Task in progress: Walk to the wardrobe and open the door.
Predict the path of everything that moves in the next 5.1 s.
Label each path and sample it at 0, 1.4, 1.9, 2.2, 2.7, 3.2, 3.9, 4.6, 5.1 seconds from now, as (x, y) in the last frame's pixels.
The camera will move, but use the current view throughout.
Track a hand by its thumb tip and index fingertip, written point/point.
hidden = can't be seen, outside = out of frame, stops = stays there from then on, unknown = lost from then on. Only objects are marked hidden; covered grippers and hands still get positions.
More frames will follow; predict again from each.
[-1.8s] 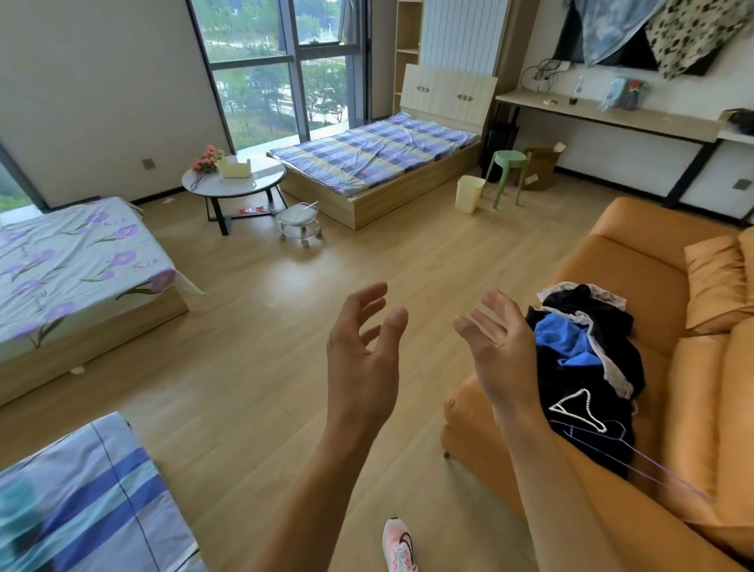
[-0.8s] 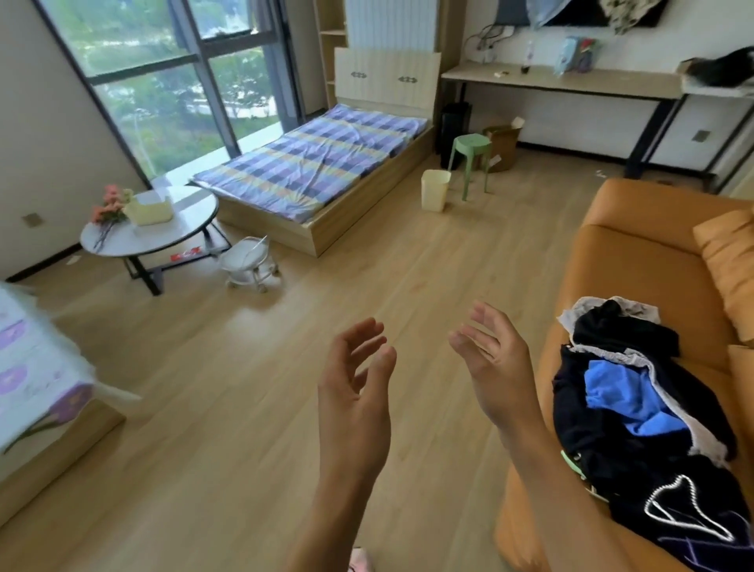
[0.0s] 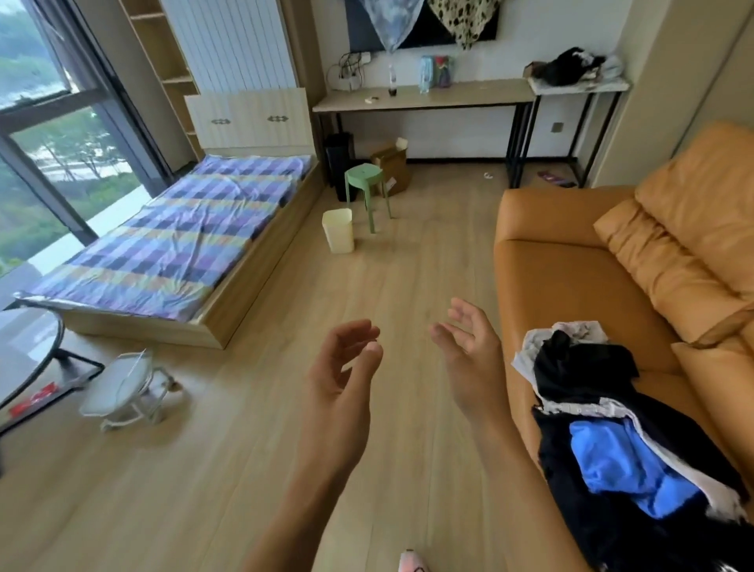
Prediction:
left hand: (375, 343)/(379, 323) (479, 90)/(481, 89) (474, 68)/(476, 68) (479, 56)/(481, 54) (506, 45)/(509, 46) (560, 31)/(564, 34) (661, 27)/(664, 28) outside outside
right hand: (432, 323)/(451, 297) (501, 99)/(512, 94) (493, 79)/(502, 75) (494, 66)/(503, 64) (517, 59)/(527, 58) (573, 48)/(582, 44) (670, 36)/(682, 33) outside outside

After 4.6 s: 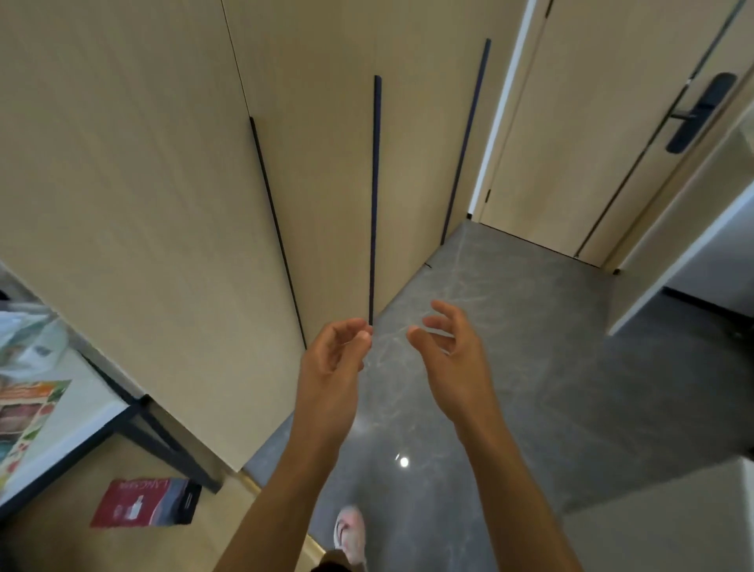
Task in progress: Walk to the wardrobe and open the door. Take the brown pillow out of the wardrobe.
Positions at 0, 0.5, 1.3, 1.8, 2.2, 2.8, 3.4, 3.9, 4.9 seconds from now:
light wooden wardrobe door: (147, 212) (147, 212) (64, 182) (108, 227) (52, 285) outside outside outside outside
left hand: (359, 331)/(370, 324) (318, 169)/(314, 166) (283, 138)/(260, 146) (327, 192)/(308, 192) (309, 232)/(311, 249) (243, 342)/(226, 353) (131, 448)/(96, 470) (219, 290)/(155, 307) (255, 286)/(216, 294)
right hand: (412, 324)/(430, 297) (358, 176)/(366, 162) (342, 142)/(334, 131) (335, 151)/(319, 140) (315, 178)/(278, 167) (247, 254)/(144, 222) (151, 351)/(5, 338) (159, 247)/(114, 225) (266, 293)/(247, 268)

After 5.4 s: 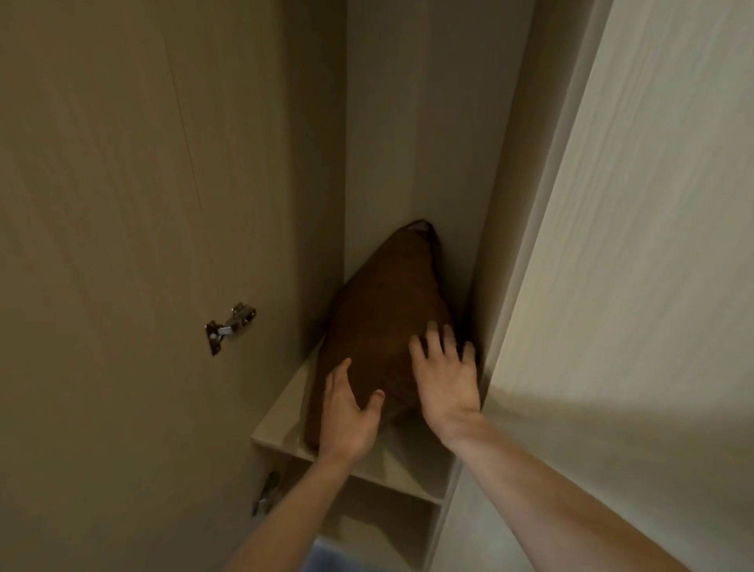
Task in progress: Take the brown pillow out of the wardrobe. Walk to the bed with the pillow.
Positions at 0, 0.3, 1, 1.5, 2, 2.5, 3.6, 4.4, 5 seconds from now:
brown leather pillow: (379, 330) (374, 355) (390, 452) (395, 510) (382, 484) (369, 481) hidden hidden hidden
left hand: (381, 387)/(346, 354) (380, 413)/(347, 378) (332, 430)/(326, 411) (333, 476)/(312, 450) (294, 445)/(294, 455) (277, 431)/(304, 444) unknown
right hand: (425, 387)/(416, 329) (424, 357)/(417, 334) (466, 549)/(432, 504) outside/(447, 466) (379, 517)/(462, 436) (358, 496)/(454, 447) unknown

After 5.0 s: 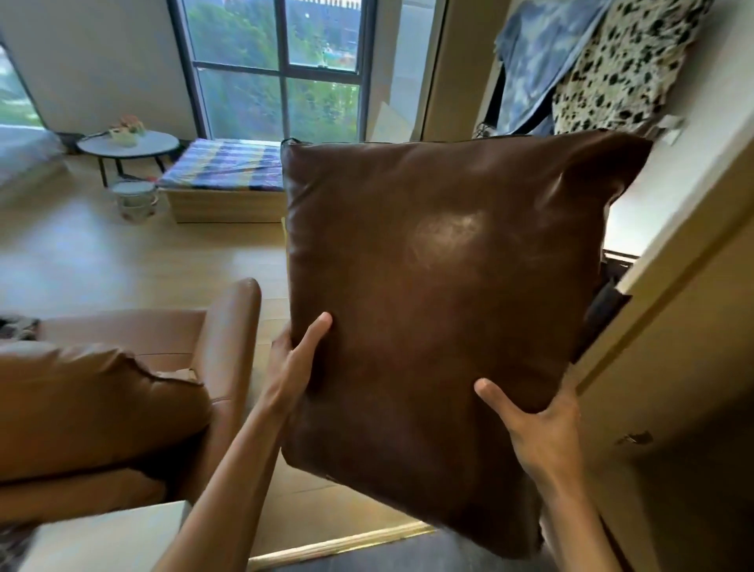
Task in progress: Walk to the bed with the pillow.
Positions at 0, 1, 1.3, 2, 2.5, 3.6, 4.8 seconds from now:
brown leather pillow: (438, 324) (356, 195) (353, 186) (314, 142) (263, 120) (59, 99) outside
left hand: (326, 314)/(330, 312) (309, 192)/(300, 193) (315, 184)/(308, 189) (285, 139)/(280, 144) (239, 124)/(234, 123) (35, 100)/(22, 105) outside
right hand: (483, 387)/(534, 340) (397, 202)/(408, 202) (385, 189)/(395, 191) (335, 138)/(346, 139) (282, 118)/(286, 114) (78, 92)/(77, 89) outside

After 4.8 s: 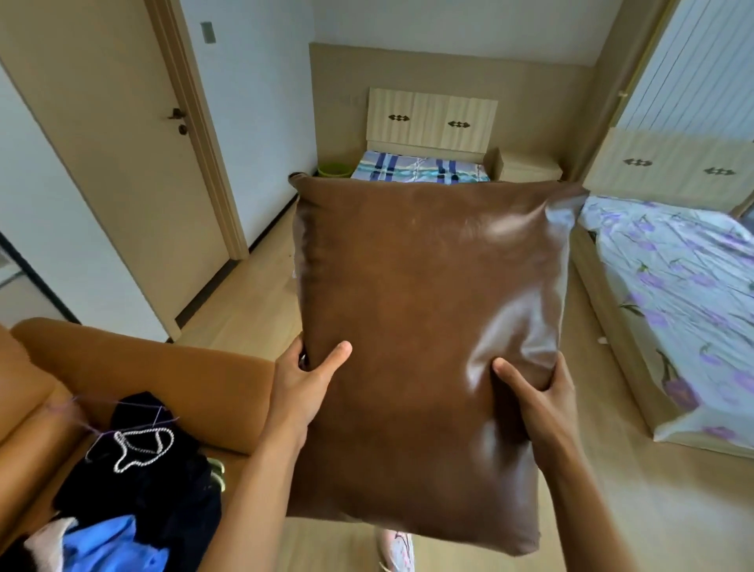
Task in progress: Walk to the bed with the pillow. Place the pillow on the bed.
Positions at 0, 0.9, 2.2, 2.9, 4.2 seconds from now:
brown leather pillow: (424, 356) (318, 151) (272, 112) (305, 103) (375, 90)
left hand: (348, 342)/(338, 332) (280, 149)/(272, 152) (254, 102)/(253, 104) (296, 90)/(293, 90) (372, 74)/(376, 79)
right hand: (494, 364)/(519, 337) (348, 147)/(358, 141) (288, 113)/(302, 119) (318, 106)/(329, 112) (379, 99)/(384, 106)

